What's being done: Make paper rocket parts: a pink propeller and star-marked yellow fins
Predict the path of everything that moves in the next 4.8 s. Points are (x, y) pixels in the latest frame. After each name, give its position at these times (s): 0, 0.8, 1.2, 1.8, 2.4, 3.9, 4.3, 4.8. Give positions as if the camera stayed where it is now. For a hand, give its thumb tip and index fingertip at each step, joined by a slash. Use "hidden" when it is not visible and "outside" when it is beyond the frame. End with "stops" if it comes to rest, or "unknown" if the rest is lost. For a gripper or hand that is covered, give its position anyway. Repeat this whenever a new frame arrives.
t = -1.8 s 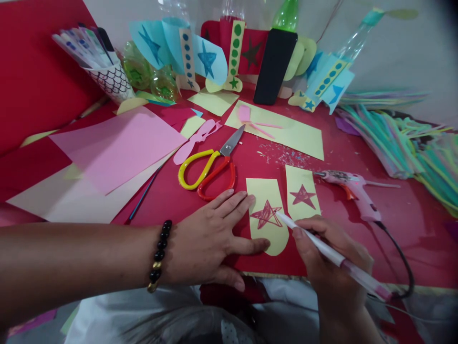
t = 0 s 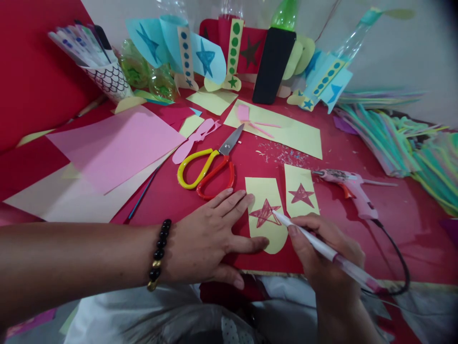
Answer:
white marker pen with red ink: (328, 252) (330, 253) (340, 260) (342, 259) (343, 259) (343, 258) (352, 260) (347, 259)
right hand: (292, 229)/(292, 228) (297, 229)/(297, 235) (302, 230)/(303, 239) (303, 230)/(304, 239) (301, 231)/(304, 239) (300, 235)/(303, 239) (310, 231)/(309, 242) (308, 231)/(307, 242)

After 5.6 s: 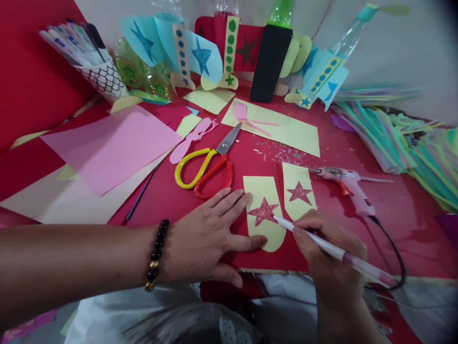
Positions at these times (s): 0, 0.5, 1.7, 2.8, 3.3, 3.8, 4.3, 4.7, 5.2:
white marker pen with red ink: (333, 249) (327, 250) (338, 249) (348, 256) (347, 257) (334, 253) (347, 257) (336, 246) (341, 251)
right hand: (298, 226)/(298, 234) (291, 234)/(292, 234) (303, 224)/(302, 233) (305, 231)/(307, 244) (305, 234)/(307, 242) (295, 236)/(298, 238) (307, 230)/(308, 241) (302, 221)/(301, 222) (303, 225)/(303, 228)

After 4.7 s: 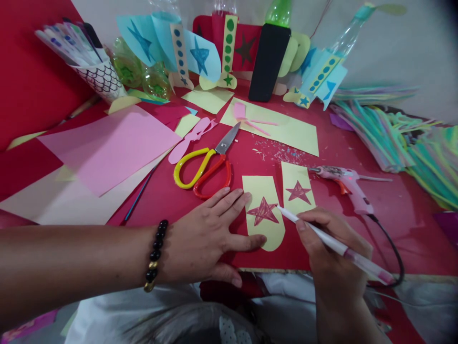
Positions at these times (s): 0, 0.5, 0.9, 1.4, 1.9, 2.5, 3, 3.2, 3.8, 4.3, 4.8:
white marker pen with red ink: (335, 245) (339, 249) (362, 257) (359, 261) (341, 249) (327, 240) (320, 228) (313, 230) (203, 160) (177, 152) (181, 169)
left hand: (245, 287)/(267, 239) (244, 287)/(267, 238) (247, 287)/(268, 235) (249, 278)/(273, 229) (246, 260)/(265, 223) (232, 287)/(228, 281) (299, 252)/(289, 245) (294, 254)/(280, 253) (190, 191)/(187, 186) (163, 180)/(156, 174) (175, 188)/(167, 177)
right hand: (301, 220)/(300, 222) (302, 225)/(301, 227) (326, 229)/(327, 222) (332, 239)/(333, 226) (324, 241)/(324, 222) (318, 245)/(324, 217) (307, 242)/(315, 215) (303, 243)/(311, 215) (304, 244)/(298, 243) (300, 243)/(298, 244) (298, 244)/(296, 243)

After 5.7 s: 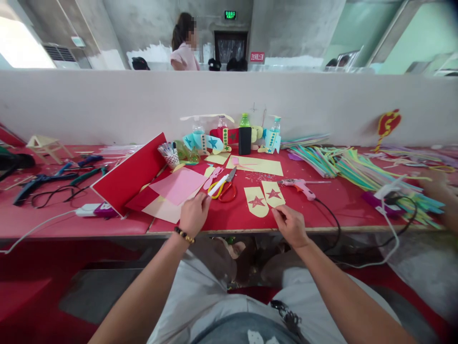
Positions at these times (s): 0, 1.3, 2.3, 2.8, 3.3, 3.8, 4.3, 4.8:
white marker pen with red ink: (217, 187) (275, 247) (278, 241) (274, 238) (232, 191) (223, 175) (221, 177) (218, 175)
pink paper sheet: (180, 185) (180, 185) (179, 186) (178, 194) (153, 198) (159, 209) (166, 208) (180, 210)
pink paper propeller cutout: (211, 179) (211, 179) (211, 179) (211, 179) (211, 179) (211, 179) (211, 179) (222, 191)
left hand: (209, 198)/(208, 203) (259, 261)/(253, 281) (178, 203)/(179, 203) (168, 211)/(169, 213) (126, 220)/(123, 221) (132, 234)/(131, 235) (139, 233)/(140, 233) (156, 235)/(159, 233)
right hand: (273, 212)/(273, 216) (265, 245)/(265, 255) (268, 244)/(268, 254) (255, 237)/(255, 240) (229, 192)/(229, 194) (229, 174)/(222, 176) (222, 175)/(219, 178) (221, 201)/(213, 197)

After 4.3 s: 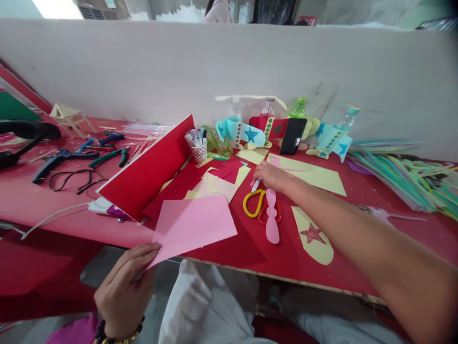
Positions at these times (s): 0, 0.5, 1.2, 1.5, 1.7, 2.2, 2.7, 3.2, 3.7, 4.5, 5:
pink paper sheet: (192, 225) (212, 239) (235, 269) (231, 287) (242, 291) (280, 317) (268, 272) (267, 266) (269, 282) (277, 326) outside
pink paper propeller cutout: (272, 215) (273, 217) (270, 231) (270, 231) (270, 231) (270, 231) (270, 231) (270, 231) (270, 231) (270, 231) (262, 217)
left hand: (157, 258)/(158, 261) (178, 266)/(183, 269) (198, 292)/(206, 298) (187, 297)/(197, 304) (198, 297)/(206, 301) (208, 291)/(218, 300) (225, 277)/(227, 273) (228, 262)/(224, 262) (248, 298)/(246, 300) (212, 298)/(224, 305) (219, 325)/(233, 333)
right hand: (260, 180)/(255, 183) (272, 232)/(259, 222) (280, 283)/(268, 261) (269, 281)/(258, 276) (279, 288)/(271, 284) (318, 311)/(307, 311) (292, 281)/(290, 282) (289, 268)/(294, 276) (274, 297)/(266, 281) (301, 274)/(281, 269) (258, 223)/(265, 218)

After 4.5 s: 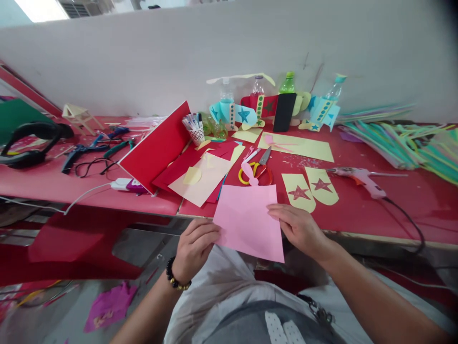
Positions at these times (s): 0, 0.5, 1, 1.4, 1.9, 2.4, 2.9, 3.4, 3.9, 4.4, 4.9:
pink paper sheet: (248, 221) (255, 233) (254, 210) (251, 197) (250, 192) stops
pink paper propeller cutout: (250, 175) (250, 177) (258, 170) (255, 164) stops
left hand: (213, 236)/(222, 238) (219, 251)/(229, 253) (224, 231)/(232, 230) (231, 220)/(236, 219) (230, 211)/(229, 213) (229, 209)/(227, 214) (230, 209)/(228, 215) (255, 228)/(267, 212) (254, 232)/(268, 213) (245, 232)/(257, 213) (221, 233)/(233, 214)
right hand: (283, 217)/(267, 215) (251, 187)/(257, 184) (262, 175)/(263, 171) (275, 228)/(273, 220) (273, 207)/(279, 213) (271, 205)/(280, 210) (270, 205)/(279, 211) (270, 204)/(279, 211) (272, 205)/(275, 201) (260, 237)/(258, 212) (273, 232)/(272, 209)

